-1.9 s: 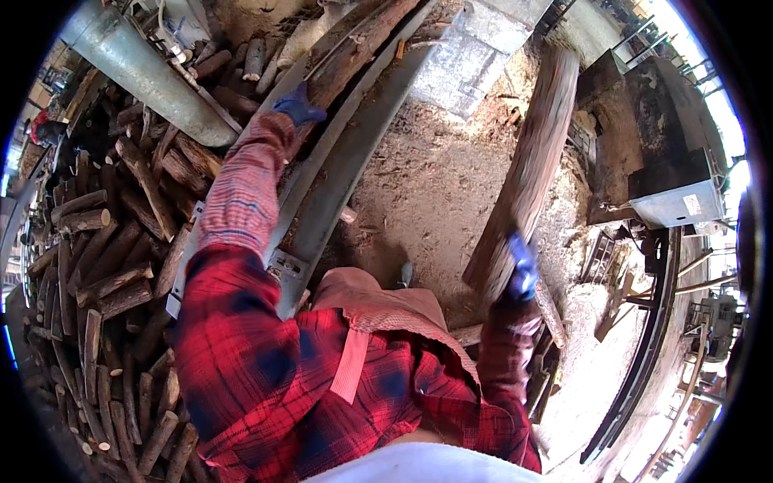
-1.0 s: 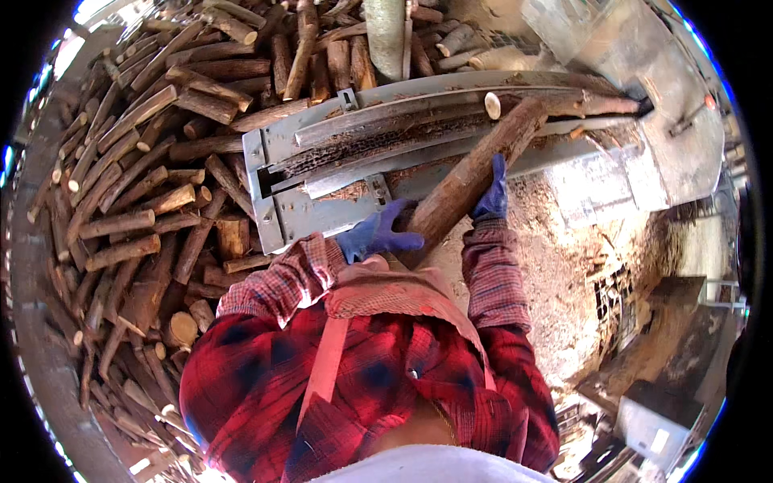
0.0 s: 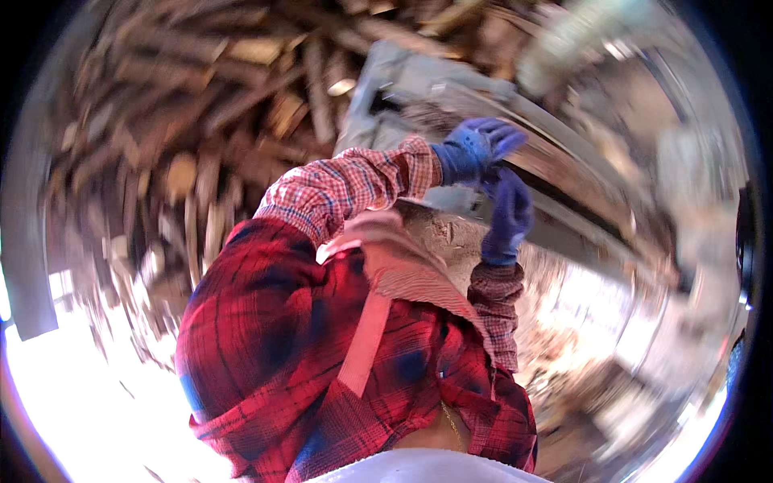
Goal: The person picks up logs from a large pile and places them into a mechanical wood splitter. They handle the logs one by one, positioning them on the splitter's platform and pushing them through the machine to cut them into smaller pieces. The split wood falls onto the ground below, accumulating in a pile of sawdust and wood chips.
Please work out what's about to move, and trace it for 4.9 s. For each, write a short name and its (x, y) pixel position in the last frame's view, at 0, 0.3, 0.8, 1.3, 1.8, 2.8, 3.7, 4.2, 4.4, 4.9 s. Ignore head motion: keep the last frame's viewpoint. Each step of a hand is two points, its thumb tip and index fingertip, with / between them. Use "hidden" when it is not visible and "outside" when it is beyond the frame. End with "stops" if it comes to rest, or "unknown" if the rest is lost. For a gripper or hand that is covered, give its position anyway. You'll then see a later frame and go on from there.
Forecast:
rough tan log: hidden hidden (215, 291) (215, 291) (213, 291) (435, 104) (571, 197) (638, 194) (610, 217) (638, 240)
left hand: (501, 169)/(523, 140) (352, 276)/(346, 270) (356, 349)/(359, 351) (238, 270)/(246, 265) (207, 283)/(214, 275) (342, 193)/(349, 146) (538, 174)/(545, 171) (581, 193)/(612, 156) (569, 201)/(586, 183) (468, 59)/(470, 33)
right hand: (501, 185)/(503, 173) (385, 180)/(385, 151) (337, 164)/(341, 151) (382, 152)/(378, 136) (406, 152)/(407, 136) (449, 97)/(452, 85) (589, 217)/(598, 231) (628, 200)/(651, 204) (601, 238)/(615, 251) (508, 103)/(524, 90)

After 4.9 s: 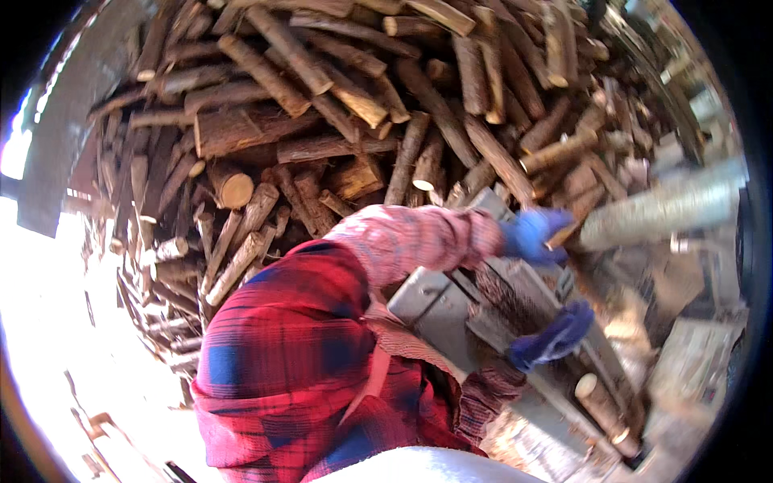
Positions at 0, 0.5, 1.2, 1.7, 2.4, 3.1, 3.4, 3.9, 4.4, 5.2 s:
mottled grey-brown log: (290, 51) (263, 44) (392, 104) (625, 346) (614, 408) (614, 408) (614, 408) (614, 408) (614, 408) hidden
orange-brown log: (263, 75) (263, 75) (263, 75) (263, 75) (263, 75) (252, 78) (248, 100) (555, 251) (587, 380) (602, 399)
left hand: (558, 250)/(571, 222) (308, 80)/(292, 88) (327, 203)/(331, 156) (572, 349)/(609, 321) (428, 133)/(418, 117) (281, 91)/(282, 92) (262, 144)/(284, 142) (419, 274)/(464, 235) (542, 357)/(573, 342) (319, 115)/(319, 125)
right hand: (572, 322)/(589, 309) (409, 196)/(429, 186) (440, 125)/(422, 117) (609, 421)/(626, 408) (517, 272)/(526, 253) (394, 193)/(402, 192) (323, 138)/(336, 127) (583, 260)/(580, 222) (526, 401)/(550, 407) (489, 196)/(511, 194)

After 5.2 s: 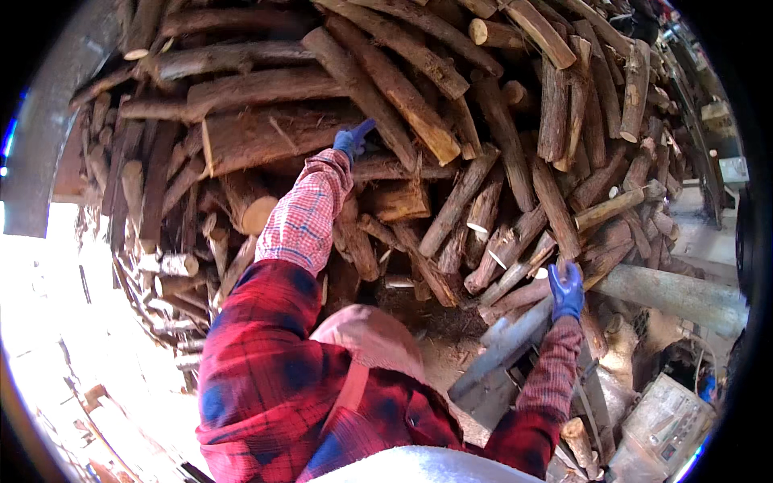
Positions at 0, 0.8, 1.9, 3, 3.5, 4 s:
brown log with orange stripped tip: (396, 91) (536, 183) (585, 457) stops
dark reddish-brown log: (360, 97) (360, 97) (360, 97) (580, 319) (600, 441) (590, 465)
left hand: (372, 119)/(366, 126) (500, 232)/(516, 176) (539, 301)/(550, 260) (495, 287)/(530, 229) (545, 390)/(593, 377) (538, 376)/(569, 357)
right hand: (552, 268)/(569, 265) (547, 219)/(545, 188) (560, 349)/(590, 343) (546, 284)/(552, 261) (580, 459)/(593, 453) (582, 381)/(601, 377)

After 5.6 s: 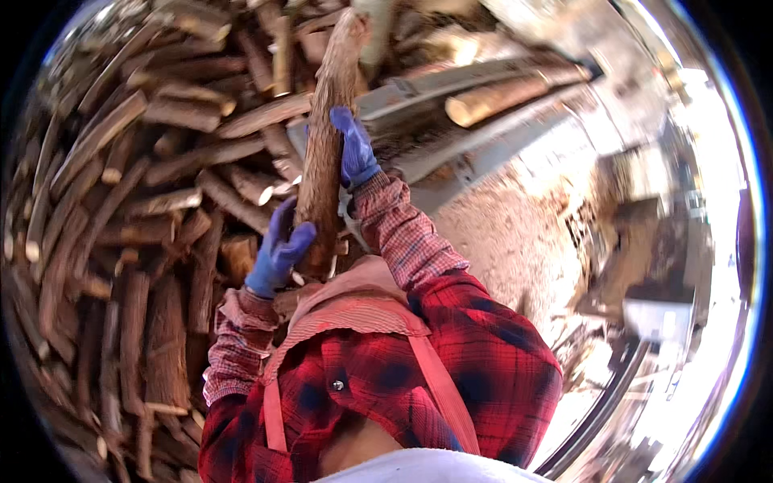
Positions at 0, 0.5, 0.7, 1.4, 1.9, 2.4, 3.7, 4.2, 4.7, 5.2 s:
crooked rough brown log: (329, 139) (505, 136) (476, 151) (462, 127) (510, 118) (510, 118) (510, 118) (510, 118) hidden hidden
slim pale peeling log: (159, 203) (159, 203) (159, 203) (159, 203) (159, 203) (159, 203) (344, 137) (465, 122) (422, 140) (422, 140)
thick brown bark log: (133, 332) (133, 332) (133, 332) (133, 332) (133, 332) (133, 332) (133, 332) (133, 332) (133, 332) (196, 323)
left hand: (313, 221)/(303, 189) (483, 184)/(475, 167) (458, 177)/(451, 176) (398, 169)/(405, 129) (284, 206)/(274, 200) (210, 229)/(208, 232) (328, 221)/(315, 183) (392, 167)/(405, 132) (214, 246)/(190, 264) (188, 312)/(195, 304)
right hand: (343, 116)/(332, 111) (510, 127)/(499, 120) (496, 133)/(472, 125) (515, 152)/(532, 146) (296, 148)/(301, 116) (314, 131)/(322, 117) (346, 114)/(335, 116) (499, 152)/(512, 142) (327, 193)/(328, 156) (291, 213)/(293, 180)

